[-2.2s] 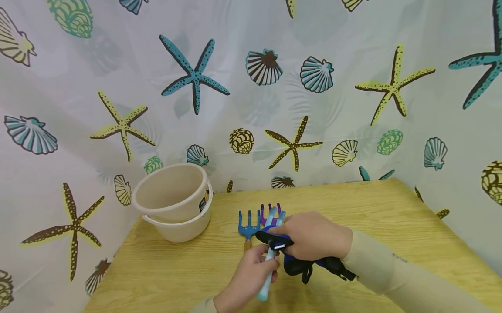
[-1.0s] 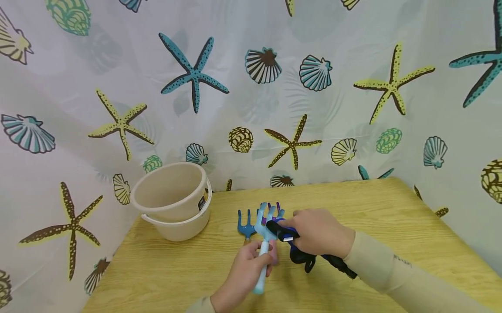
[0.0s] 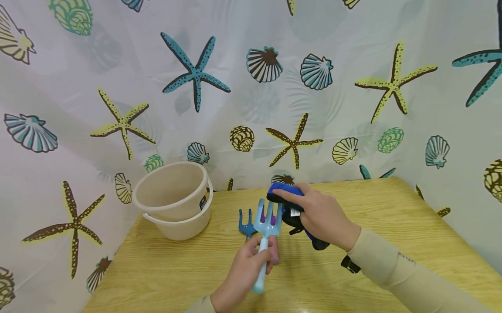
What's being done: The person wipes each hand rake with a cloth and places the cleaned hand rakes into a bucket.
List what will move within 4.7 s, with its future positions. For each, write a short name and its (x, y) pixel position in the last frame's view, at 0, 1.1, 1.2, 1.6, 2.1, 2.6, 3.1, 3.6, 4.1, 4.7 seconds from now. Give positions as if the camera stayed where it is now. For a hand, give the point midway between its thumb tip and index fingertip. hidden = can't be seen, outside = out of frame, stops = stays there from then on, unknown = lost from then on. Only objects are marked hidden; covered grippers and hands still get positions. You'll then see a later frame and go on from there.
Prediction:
light blue hand rake: (265, 239) (268, 240) (266, 242) (266, 240) (269, 245) (274, 246) (275, 245) (273, 246) (272, 245) (271, 242)
blue and black cloth with straps: (300, 217) (285, 206) (290, 199) (282, 221) (298, 252) (285, 233) (283, 219) (279, 216) (294, 250) (285, 217)
left hand: (274, 244) (278, 245) (277, 246) (276, 246) (279, 250) (284, 250) (284, 251) (283, 251) (283, 250) (281, 247)
right hand: (290, 197) (284, 206) (288, 202) (273, 211) (279, 230) (275, 219) (277, 215) (278, 212) (272, 229) (281, 215)

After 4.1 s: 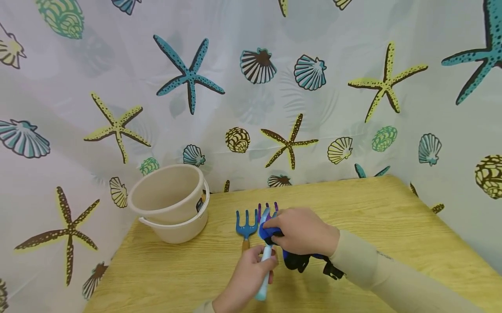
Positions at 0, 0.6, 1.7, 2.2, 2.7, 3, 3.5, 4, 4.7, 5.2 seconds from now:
light blue hand rake: (268, 246) (267, 242) (266, 241) (261, 238) (264, 242) (266, 245) (269, 244) (270, 247) (269, 246) (268, 244)
blue and black cloth with straps: (290, 250) (281, 217) (296, 248) (294, 246) (293, 237) (288, 222) (292, 251) (293, 243) (281, 221) (295, 253)
left hand: (279, 250) (277, 248) (276, 245) (271, 241) (274, 245) (277, 248) (278, 250) (280, 251) (279, 248) (277, 248)
right hand: (269, 229) (278, 215) (275, 230) (275, 226) (280, 224) (284, 218) (273, 232) (278, 226) (278, 222) (271, 235)

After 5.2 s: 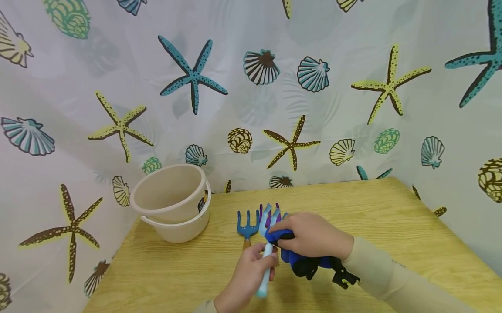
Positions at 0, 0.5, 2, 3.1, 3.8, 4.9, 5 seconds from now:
blue and black cloth with straps: (296, 254) (293, 246) (283, 236) (282, 231) (289, 206) (278, 219) (277, 220)
right hand: (273, 235) (277, 224) (280, 231) (281, 224) (286, 203) (277, 214) (275, 218)

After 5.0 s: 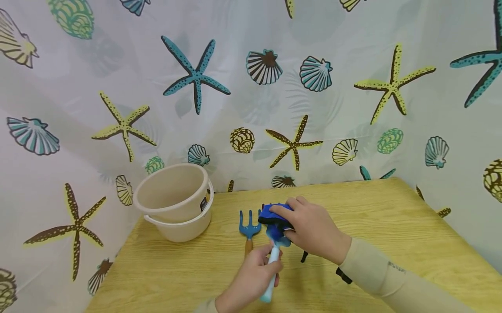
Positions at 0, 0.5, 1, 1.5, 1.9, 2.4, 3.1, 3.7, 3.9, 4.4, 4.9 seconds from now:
light blue hand rake: (276, 247) (278, 248) (279, 249) (277, 246) (275, 246) (273, 244) (271, 242) (266, 236) stops
blue and black cloth with straps: (279, 220) (281, 213) (278, 224) (280, 208) (284, 226) (289, 211) (293, 209) (301, 219) (302, 214) (287, 213) (276, 214)
left hand: (284, 249) (286, 249) (287, 251) (286, 250) (284, 251) (282, 248) (281, 247) (271, 238) stops
right hand: (277, 218) (280, 209) (275, 216) (279, 206) (284, 219) (286, 210) (291, 208) (293, 197) (295, 198) (280, 193) (271, 202)

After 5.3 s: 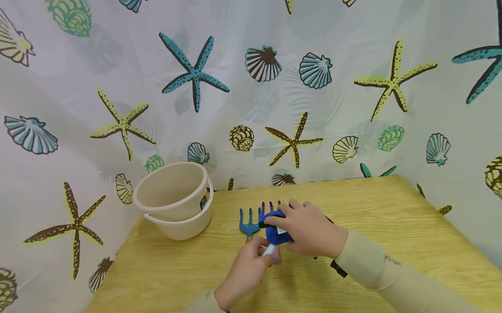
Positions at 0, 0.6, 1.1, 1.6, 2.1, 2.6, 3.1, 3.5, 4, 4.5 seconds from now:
blue and black cloth with straps: (279, 230) (276, 234) (283, 230) (285, 224) (287, 221) (293, 218) (285, 223) (286, 225) (290, 228) (297, 218)
right hand: (274, 228) (271, 233) (280, 227) (281, 222) (285, 219) (290, 218) (284, 220) (285, 223) (291, 225) (295, 216)

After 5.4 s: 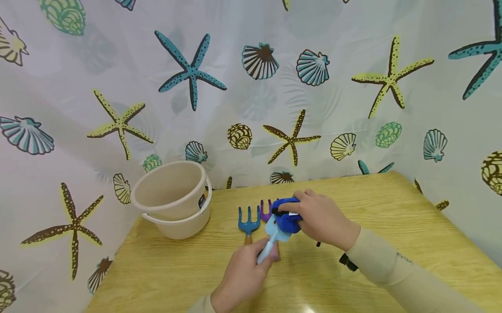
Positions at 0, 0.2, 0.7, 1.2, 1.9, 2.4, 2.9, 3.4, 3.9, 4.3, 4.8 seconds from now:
blue and black cloth with straps: (291, 216) (294, 215) (315, 226) (321, 220) (319, 217) (322, 219) (324, 224) (320, 225) (313, 216) (283, 237) (293, 214)
right hand: (289, 210) (290, 208) (295, 209) (300, 202) (299, 201) (301, 203) (302, 205) (301, 207) (298, 201) (281, 230) (289, 211)

